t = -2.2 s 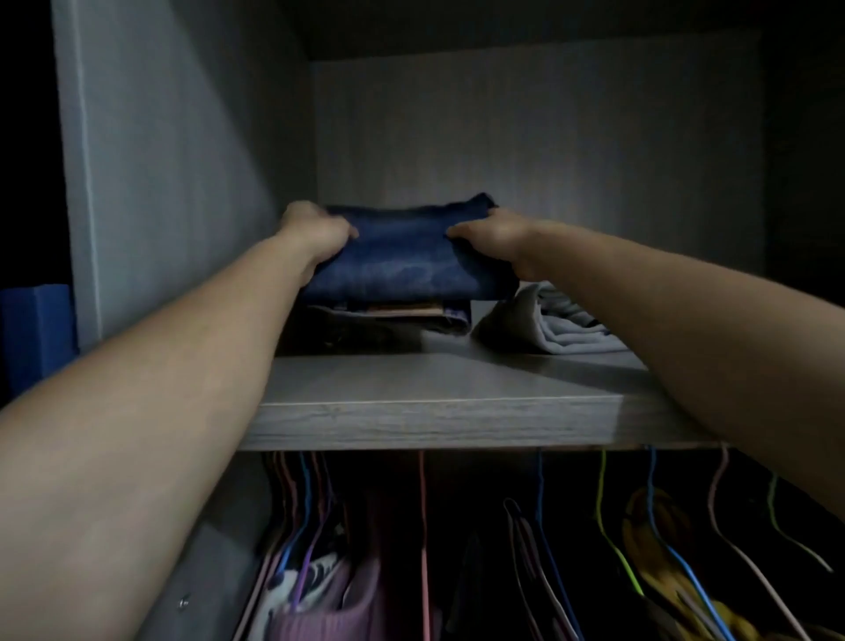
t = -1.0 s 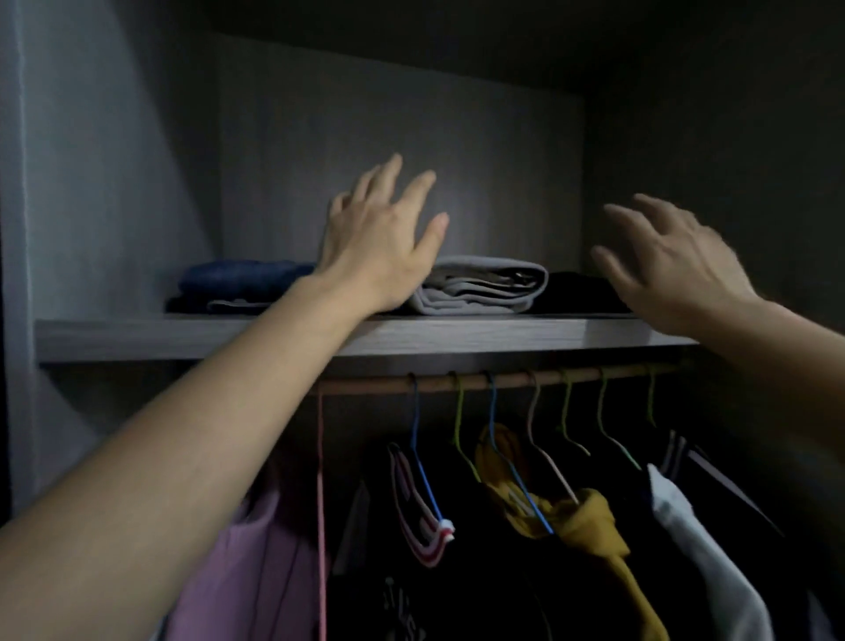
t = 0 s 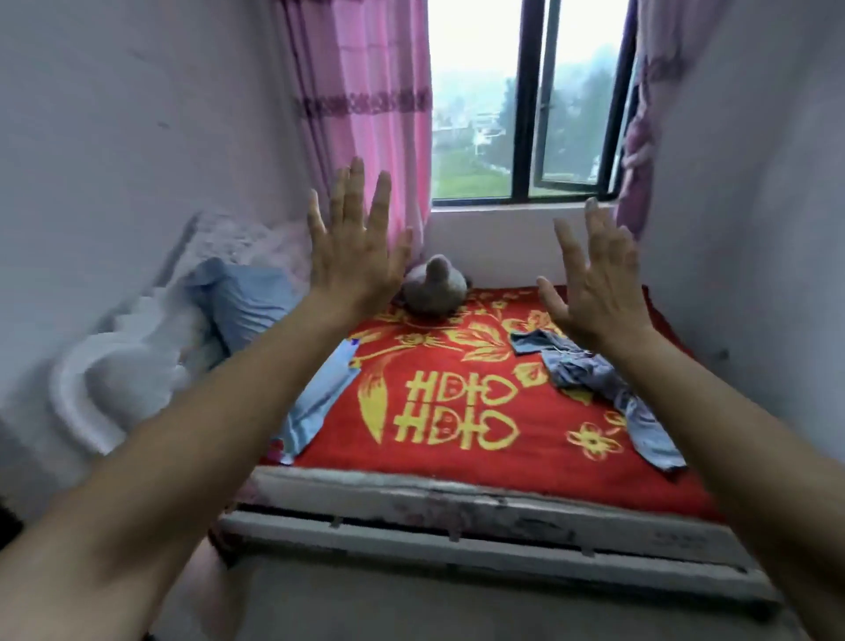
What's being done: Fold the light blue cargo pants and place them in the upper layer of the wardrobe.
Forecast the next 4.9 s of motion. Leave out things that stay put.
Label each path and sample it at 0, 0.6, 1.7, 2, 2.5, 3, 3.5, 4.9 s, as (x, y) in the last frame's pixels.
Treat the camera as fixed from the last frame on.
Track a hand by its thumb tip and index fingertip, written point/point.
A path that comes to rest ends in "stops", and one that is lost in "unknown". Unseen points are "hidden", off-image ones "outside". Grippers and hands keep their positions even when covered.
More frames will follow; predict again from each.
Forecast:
light blue cargo pants: (610, 390) (610, 390) (610, 390) (610, 390) (608, 396) (608, 410) (588, 423) (598, 422)
left hand: (407, 230)/(382, 175) (546, 251)/(535, 224) (606, 336)/(594, 321) (575, 399)/(567, 389) (555, 394)/(552, 395) (579, 388)/(566, 399) (538, 414)/(533, 417) (541, 434)/(532, 424)
right hand: (542, 280)/(566, 216) (627, 278)/(641, 234) (651, 349)/(661, 333) (617, 385)/(629, 368) (606, 404)/(612, 402) (606, 413)/(611, 428) (597, 404)/(612, 421) (604, 429)/(599, 426)

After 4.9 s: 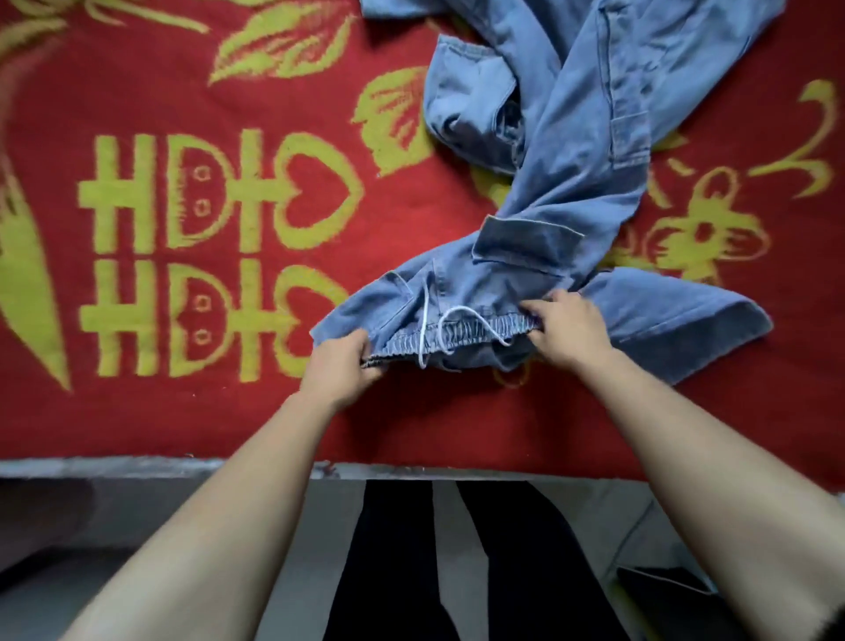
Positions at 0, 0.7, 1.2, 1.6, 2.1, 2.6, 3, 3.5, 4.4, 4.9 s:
light blue cargo pants: (528, 258) (530, 257) (536, 290) (486, 283) (427, 239) hidden hidden hidden hidden hidden
left hand: (383, 366)/(358, 361) (411, 310)/(392, 297) (527, 312)/(557, 235) (438, 247)/(489, 202) (86, 6)/outside unknown
right hand: (531, 329)/(523, 304) (499, 316)/(545, 294) (386, 363)/(422, 335) (455, 373)/(463, 331) (540, 69)/(645, 139) unknown

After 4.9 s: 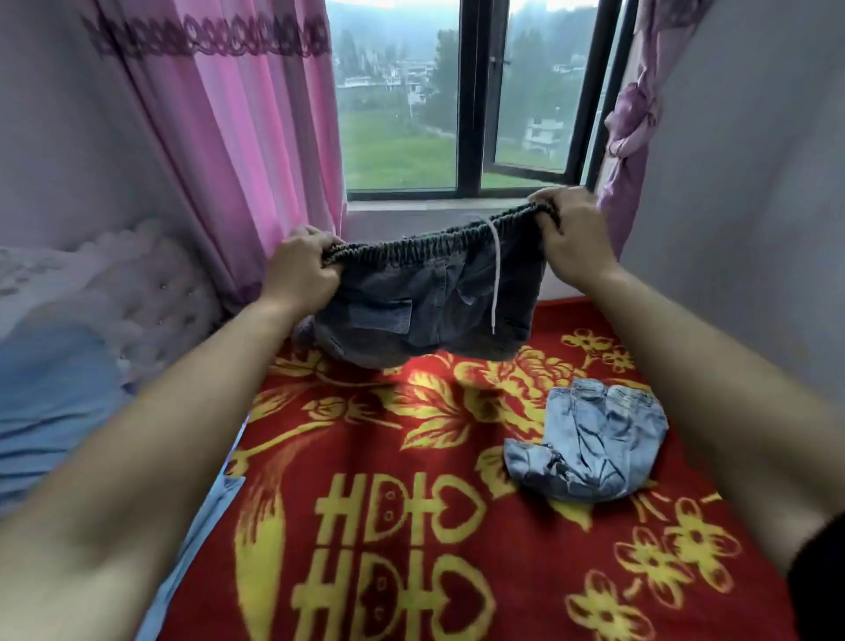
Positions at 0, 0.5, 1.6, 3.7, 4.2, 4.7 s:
light blue cargo pants: (422, 301) (435, 526) outside outside (422, 612) outside
left hand: (335, 267)/(342, 249) (356, 619)/(366, 608) outside outside outside outside
right hand: (543, 216)/(534, 202) (553, 614)/(531, 579) outside unknown

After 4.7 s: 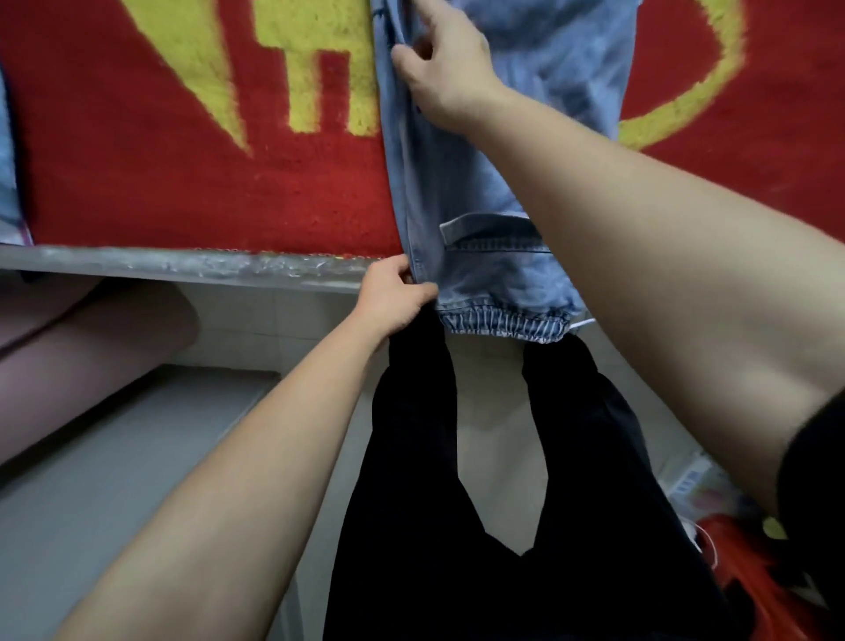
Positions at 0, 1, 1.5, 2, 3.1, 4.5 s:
light blue cargo pants: (508, 145) (497, 70) (505, 140) (511, 139) outside outside
left hand: (429, 292)/(433, 274) (394, 59)/(377, 97) (419, 236)/(405, 262) (440, 23)/(419, 71) outside outside
right hand: (403, 44)/(395, 13) outside/(635, 0) (566, 211)/(577, 242) (611, 36)/(615, 73) outside outside

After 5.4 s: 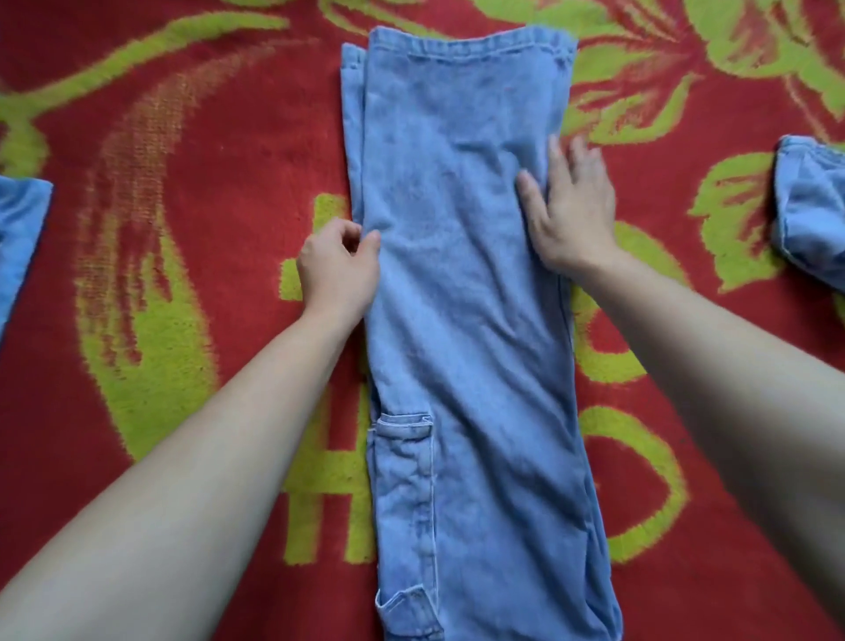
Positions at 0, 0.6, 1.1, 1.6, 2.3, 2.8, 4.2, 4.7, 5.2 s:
light blue cargo pants: (475, 357) (469, 341) (478, 353) (490, 369) (489, 510) (485, 498) (494, 490) stops
left hand: (372, 233)/(367, 241) (375, 78)/(358, 90) unknown
right hand: (527, 176)/(562, 136) (558, 62)/(551, 85) unknown

